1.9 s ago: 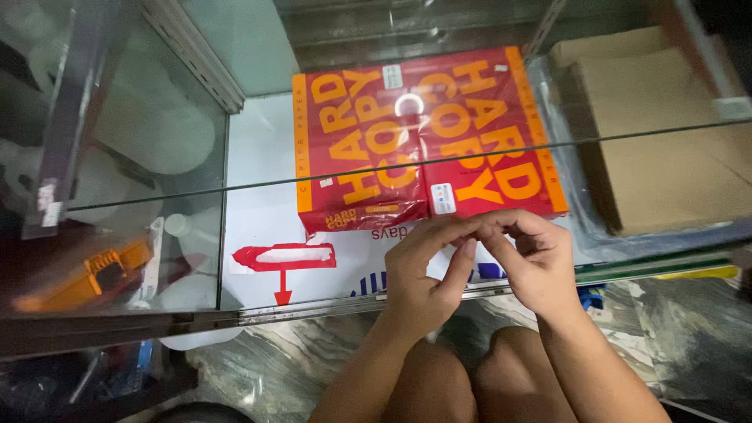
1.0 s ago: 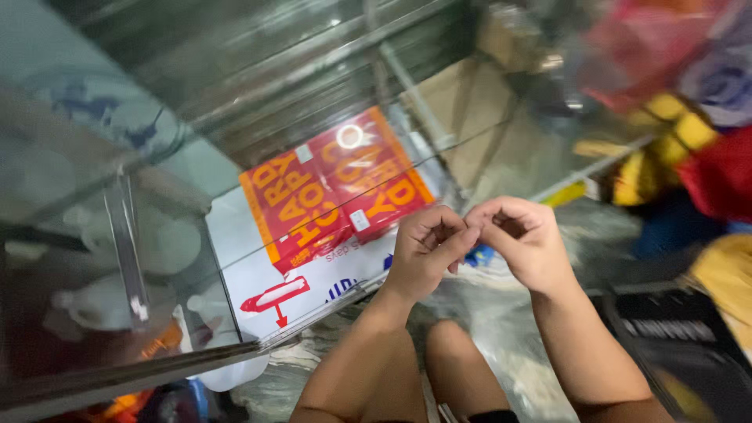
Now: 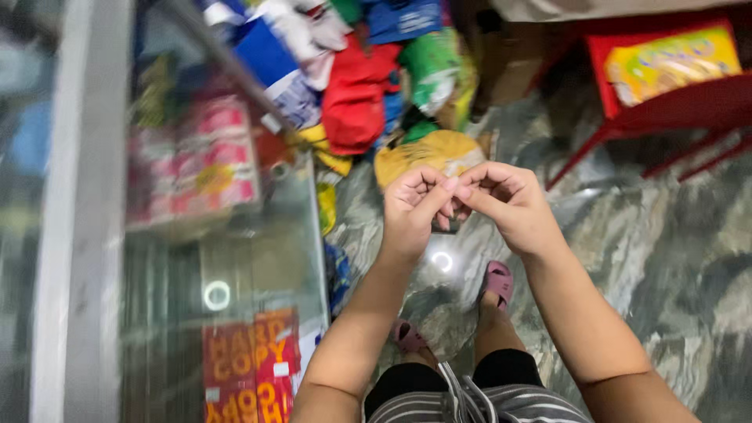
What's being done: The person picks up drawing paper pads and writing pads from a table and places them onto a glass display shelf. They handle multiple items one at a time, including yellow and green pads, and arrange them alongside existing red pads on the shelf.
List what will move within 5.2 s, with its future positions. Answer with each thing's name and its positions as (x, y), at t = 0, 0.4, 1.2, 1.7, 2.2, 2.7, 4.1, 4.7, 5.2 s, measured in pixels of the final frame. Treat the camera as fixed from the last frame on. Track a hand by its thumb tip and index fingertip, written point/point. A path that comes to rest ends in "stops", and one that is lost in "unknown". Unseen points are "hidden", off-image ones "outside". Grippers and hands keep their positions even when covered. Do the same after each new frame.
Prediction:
yellow Oslo drawing paper pack: (672, 66) (672, 66) (672, 66) (672, 66) (672, 66) (667, 78) (659, 89) (694, 61) (714, 7)
left hand: (449, 181)/(449, 189) (678, 67)/(671, 78) outside outside (704, 22)/(703, 25) (625, 82)/(596, 88) (621, 105)/(607, 100) (647, 74)/(627, 65) (656, 40)/(631, 25)
right hand: (464, 190)/(460, 188) (696, 84)/(685, 84) outside outside (742, 15)/(736, 21) (711, 73)/(717, 68) (708, 80)/(704, 78) (745, 69)/(732, 57) outside

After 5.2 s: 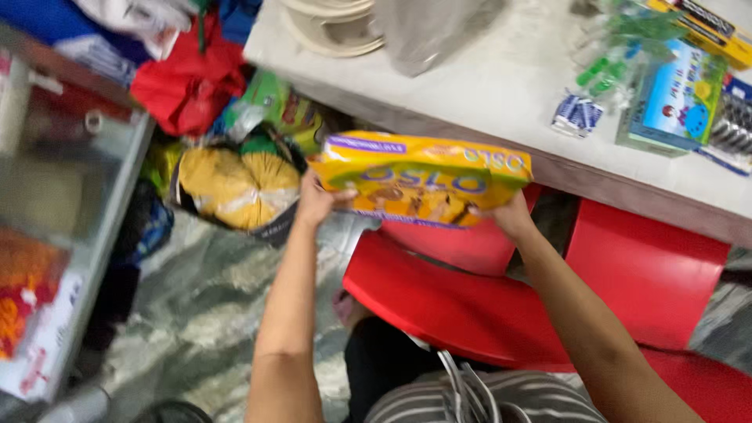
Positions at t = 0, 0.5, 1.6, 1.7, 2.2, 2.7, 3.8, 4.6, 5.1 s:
yellow Oslo drawing paper pack: (421, 186) (245, 209) (51, 355) (37, 358) (17, 374) outside outside outside outside
left hand: (353, 189)/(338, 163) (191, 254)/(159, 232) (58, 421)/(51, 411) (46, 422)/(39, 415) outside outside outside outside outside
right hand: (471, 211)/(478, 180) (322, 198)/(320, 163) (46, 283)/(48, 279) (27, 287)/(31, 281) outside outside outside outside outside

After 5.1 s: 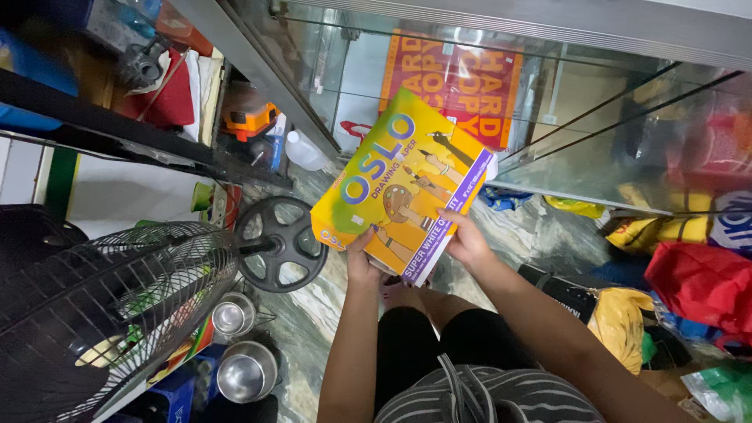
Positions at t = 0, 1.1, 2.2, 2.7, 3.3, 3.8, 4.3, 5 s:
yellow Oslo drawing paper pack: (404, 187) (422, 143) (411, 98) (411, 91) (403, 83) (399, 77) (392, 70) (392, 70)
left hand: (371, 233)/(366, 213) (357, 162)/(361, 158) (352, 112)/(357, 113) (351, 106)/(358, 104) (355, 131)/(337, 121) (359, 130)/(331, 121) (379, 155)/(358, 150) (456, 162)/(450, 156)
right hand: (441, 213)/(434, 204) (450, 157)/(454, 132) (448, 87)/(442, 84) (432, 130)/(446, 115) (430, 147)/(447, 121) (421, 143)/(434, 122) (430, 159)/(441, 146) (486, 167)/(484, 167)

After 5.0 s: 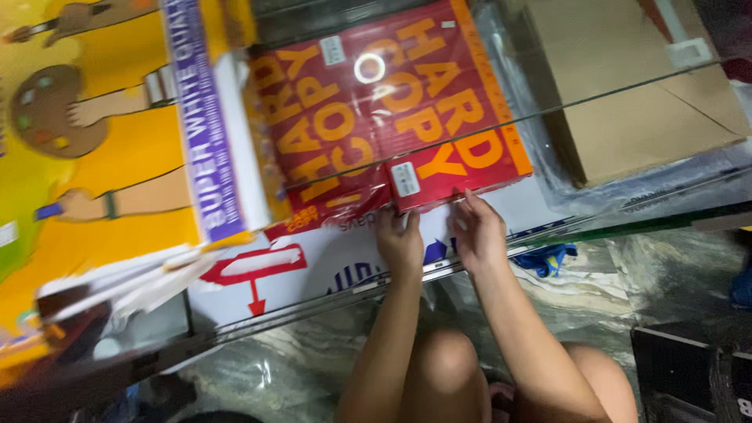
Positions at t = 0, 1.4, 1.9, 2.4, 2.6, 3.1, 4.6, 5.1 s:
red Hard Copy paper ream: (435, 103) (435, 103) (457, 128) (465, 128) (471, 124) (489, 118) (491, 113) (482, 113)
left hand: (415, 212)/(400, 207) (419, 219)/(407, 203) (421, 220)/(410, 194) (434, 207)/(423, 195) (439, 206)/(430, 194) (459, 187)/(449, 174) (462, 183)/(436, 167) (402, 206)/(374, 180)
right hand: (471, 197)/(467, 198) (466, 210)/(485, 216) (475, 215)/(494, 222) (468, 221)/(486, 223) (475, 219)/(490, 221) (499, 204)/(511, 200) (482, 209)/(542, 201) (419, 236)/(442, 208)

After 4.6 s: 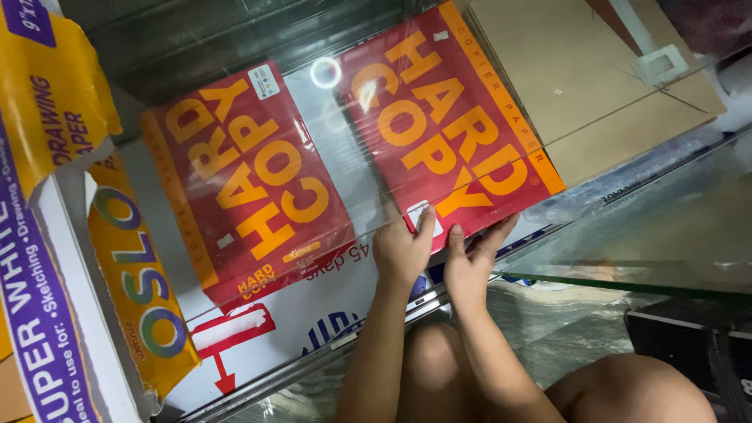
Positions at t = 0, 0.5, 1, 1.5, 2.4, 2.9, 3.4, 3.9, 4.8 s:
yellow Oslo drawing paper pack: (35, 200) (35, 200) (35, 200) (35, 200) (35, 200) (35, 200) (35, 200) (56, 204) (162, 210)
red Hard Copy paper ream: (249, 182) (249, 182) (260, 176) (285, 176) (293, 168) (294, 168) (280, 159) stops
red Hard Copy paper ream: (449, 127) (408, 148) stops
left hand: (430, 209)/(399, 193) (367, 249)/(331, 225) (260, 260)/(231, 252) (287, 264)/(264, 255) (313, 256)/(283, 254) (321, 254)/(278, 236) (254, 346)/(195, 330) outside outside
right hand: (456, 230)/(517, 213) (390, 279)/(410, 248) (326, 229)/(331, 211) (356, 230)/(370, 208) (348, 253)/(364, 214) (348, 247)/(368, 205) (305, 316)/(308, 288) (179, 313)/(142, 238) (318, 369)/(300, 269)

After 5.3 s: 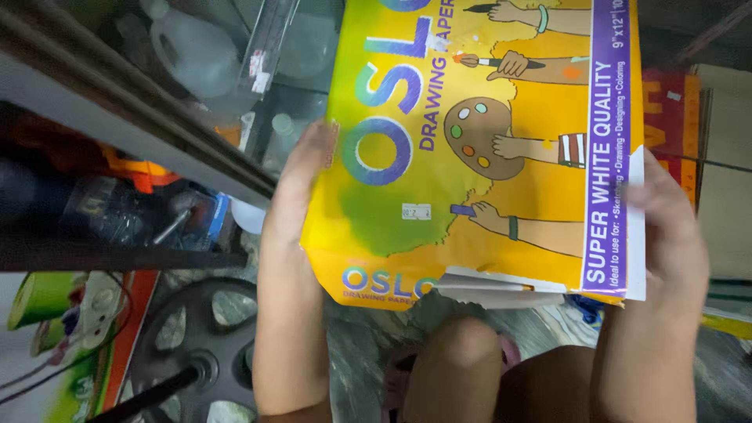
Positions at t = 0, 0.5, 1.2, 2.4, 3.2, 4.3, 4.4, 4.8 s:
yellow Oslo drawing paper pack: (476, 123) (491, 220) (447, 277) (418, 130) (401, 114) stops
left hand: (325, 134)/(351, 113) (371, 320)/(350, 239) (371, 356)/(348, 298) (371, 139)/(357, 142) (417, 165)/(389, 126) (425, 174)/(434, 148) (424, 177)/(433, 150) (429, 189)/(433, 146)
right hand: (616, 185)/(603, 136) (594, 284)/(583, 218) (525, 318)/(512, 295) (462, 141)/(464, 133) (447, 126)/(449, 118) (448, 119)/(450, 100) (447, 122)/(448, 100) (452, 127)/(453, 103)

